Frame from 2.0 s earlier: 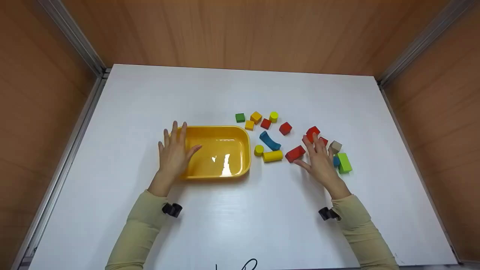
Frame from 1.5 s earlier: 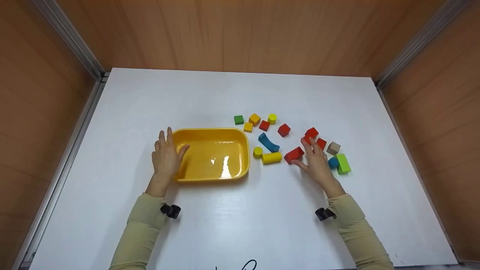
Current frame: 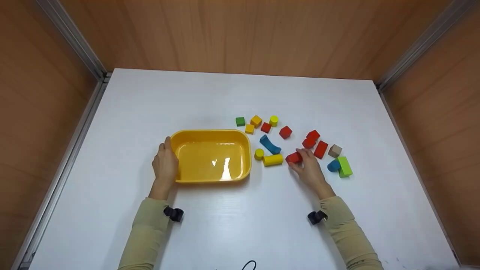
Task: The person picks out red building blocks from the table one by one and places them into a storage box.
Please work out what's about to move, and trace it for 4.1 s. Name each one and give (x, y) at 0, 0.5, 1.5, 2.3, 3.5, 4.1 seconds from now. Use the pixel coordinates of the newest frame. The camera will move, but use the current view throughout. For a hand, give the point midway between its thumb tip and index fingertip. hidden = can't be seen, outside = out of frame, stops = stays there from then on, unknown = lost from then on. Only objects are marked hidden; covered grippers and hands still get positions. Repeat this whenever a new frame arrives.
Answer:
red rectangular block: (295, 157) (296, 158) (277, 156) (252, 155) (230, 161) (229, 163)
right hand: (289, 157) (290, 157) (271, 156) (247, 155) (222, 163) (221, 165)

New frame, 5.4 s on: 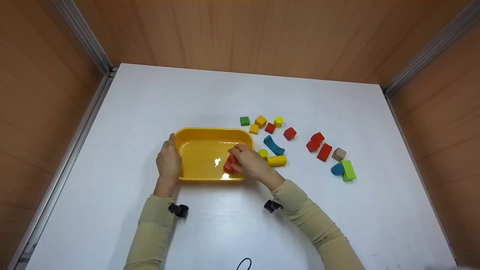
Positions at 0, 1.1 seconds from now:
right hand: (226, 160) (255, 140)

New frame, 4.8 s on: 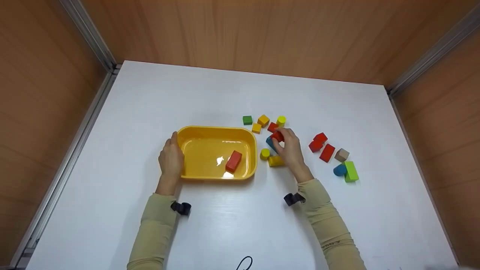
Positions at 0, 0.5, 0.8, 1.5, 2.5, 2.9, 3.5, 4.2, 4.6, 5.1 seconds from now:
red cube: (278, 136) (262, 137) (251, 139) (233, 143) (226, 147) stops
right hand: (269, 134) (254, 135) (243, 137) (224, 142) (218, 146) (219, 148) (219, 149) (225, 144) (236, 142) (251, 139)

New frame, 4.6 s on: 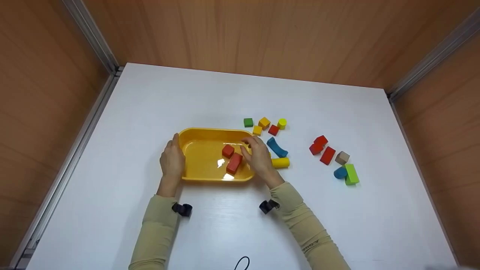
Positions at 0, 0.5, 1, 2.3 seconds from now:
right hand: (237, 144) (252, 141) (264, 142) (270, 129)

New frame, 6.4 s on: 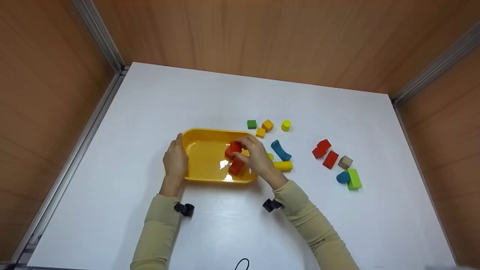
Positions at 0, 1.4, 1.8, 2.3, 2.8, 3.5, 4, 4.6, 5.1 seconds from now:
small red square block: (235, 148) (221, 168) stops
right hand: (230, 148) (214, 168) (214, 171) (214, 170) (219, 162) (242, 156) (267, 157) (292, 157) (310, 155)

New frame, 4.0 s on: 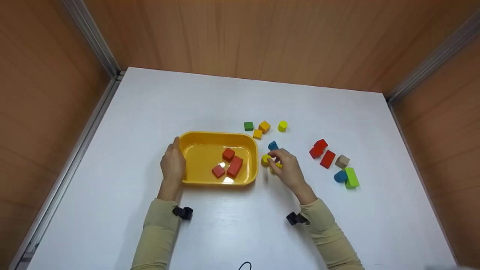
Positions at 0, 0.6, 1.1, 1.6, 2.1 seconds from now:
right hand: (264, 158) (289, 158) (307, 155) (314, 153) (314, 152)

